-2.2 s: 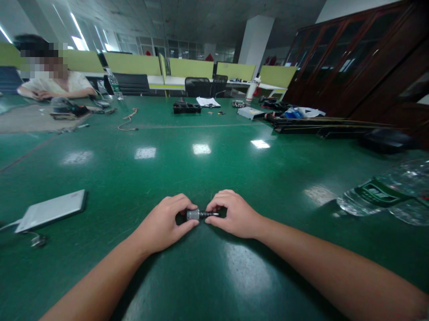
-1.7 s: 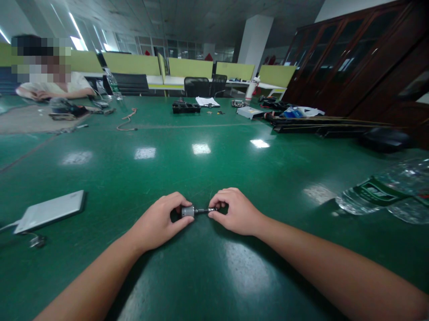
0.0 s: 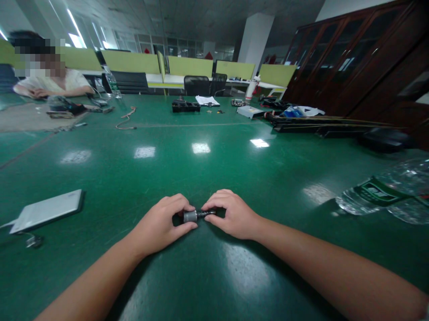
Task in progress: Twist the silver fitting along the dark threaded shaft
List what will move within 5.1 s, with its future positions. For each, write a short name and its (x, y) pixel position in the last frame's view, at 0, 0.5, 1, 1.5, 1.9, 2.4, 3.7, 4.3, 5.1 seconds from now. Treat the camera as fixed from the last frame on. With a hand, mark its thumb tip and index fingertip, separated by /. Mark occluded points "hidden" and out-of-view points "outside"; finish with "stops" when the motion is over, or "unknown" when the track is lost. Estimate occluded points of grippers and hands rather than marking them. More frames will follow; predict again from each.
black coil spring: (205, 213) (209, 215) (209, 217) (210, 217) (211, 214) (217, 207) (204, 213) (206, 215) (208, 216)
left hand: (195, 226)/(194, 217) (199, 225)/(198, 217) (198, 225)/(198, 217) (198, 225)/(197, 216) (194, 221)/(195, 212) (190, 216)/(191, 209) (194, 222)/(196, 212) stops
right hand: (207, 218)/(202, 214) (204, 222)/(200, 219) (206, 222)/(202, 220) (207, 223)/(205, 220) (208, 219)/(207, 216) (214, 212)/(212, 210) (206, 218)/(201, 214) (204, 220)/(200, 216) (206, 223)/(204, 217)

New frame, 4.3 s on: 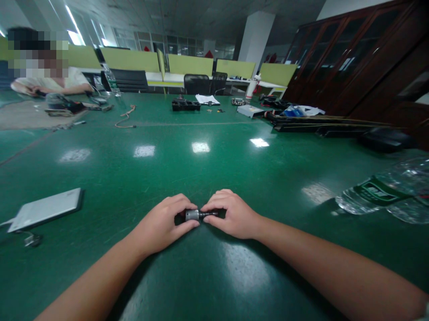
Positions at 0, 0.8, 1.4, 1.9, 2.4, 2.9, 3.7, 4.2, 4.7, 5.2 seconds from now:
silver cylindrical fitting with dark shaft: (194, 215) (194, 214) (193, 214) (187, 206) (187, 207) (190, 211) (192, 213) stops
black coil spring: (206, 214) (209, 215) (209, 214) (219, 203) (216, 204) (203, 211) (204, 212) (208, 214) stops
left hand: (197, 223)/(199, 213) (196, 221)/(198, 213) (196, 222)/(197, 213) (189, 213)/(190, 206) (190, 214)/(190, 206) (193, 218)/(194, 210) (194, 220)/(196, 211) stops
right hand: (205, 220)/(200, 215) (206, 222)/(204, 217) (206, 221)/(207, 216) (215, 206)/(213, 204) (210, 209)/(209, 207) (207, 214)/(204, 208) (205, 215)/(202, 211) (204, 220)/(199, 215) (207, 219)/(202, 216) (206, 222)/(204, 217)

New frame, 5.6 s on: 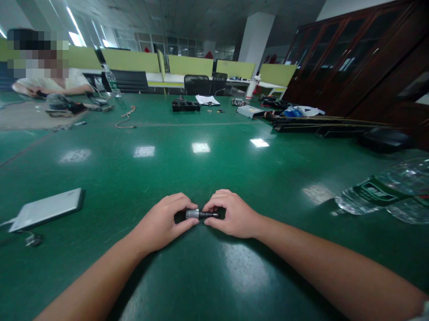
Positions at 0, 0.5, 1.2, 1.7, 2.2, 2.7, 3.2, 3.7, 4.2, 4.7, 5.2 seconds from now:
silver cylindrical fitting with dark shaft: (194, 214) (194, 213) (194, 213) (192, 208) (186, 203) (191, 210) (192, 211) (194, 213) stops
black coil spring: (208, 215) (208, 214) (208, 213) (208, 209) (216, 201) (204, 209) (204, 211) (206, 212) stops
left hand: (196, 221)/(197, 213) (196, 220)/(197, 211) (196, 220)/(197, 212) (195, 215)/(196, 208) (189, 208)/(190, 202) (193, 218)/(195, 208) (193, 218)/(195, 210) (195, 221)/(196, 212) stops
right hand: (206, 222)/(204, 216) (206, 221)/(205, 216) (206, 220)/(206, 215) (208, 214)/(208, 212) (214, 206)/(212, 203) (208, 211)/(204, 206) (207, 216)/(202, 212) (206, 220)/(199, 213) (206, 219)/(201, 215) (209, 219)/(204, 216) (210, 220)/(205, 216)

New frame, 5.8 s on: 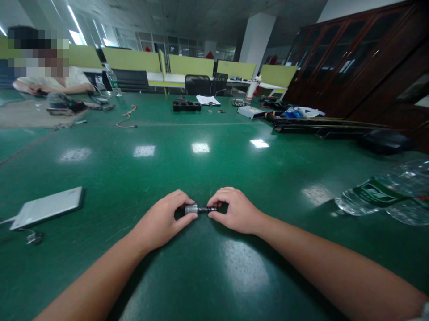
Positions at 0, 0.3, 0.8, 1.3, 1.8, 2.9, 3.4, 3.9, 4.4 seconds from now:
black coil spring: (209, 210) (215, 207) (220, 199) (220, 201) (207, 208) stops
left hand: (195, 215)/(195, 209) (195, 212)/(196, 206) (191, 207)/(191, 201) (192, 208)/(192, 202) (195, 215)/(200, 206) stops
right hand: (210, 214)/(209, 211) (212, 212)/(211, 209) (219, 203)/(216, 200) (215, 205)/(212, 203) (208, 211)/(204, 209) (206, 214)/(202, 209) (207, 215)/(204, 210) stops

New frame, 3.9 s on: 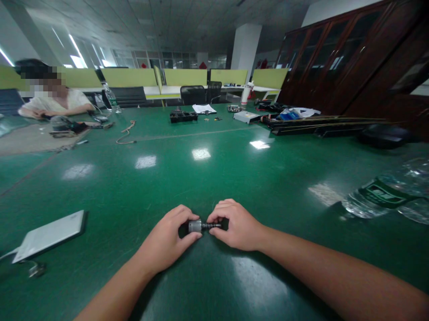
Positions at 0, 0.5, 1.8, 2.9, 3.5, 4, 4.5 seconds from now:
black coil spring: (210, 226) (211, 227) (214, 223) (212, 231) (213, 231) (217, 228) (222, 219)
right hand: (211, 232)/(208, 228) (211, 234)/(210, 229) (213, 229)/(210, 223) (212, 237)/(208, 233) (211, 239)/(211, 232) (214, 233)/(214, 230) (218, 224)/(216, 221)

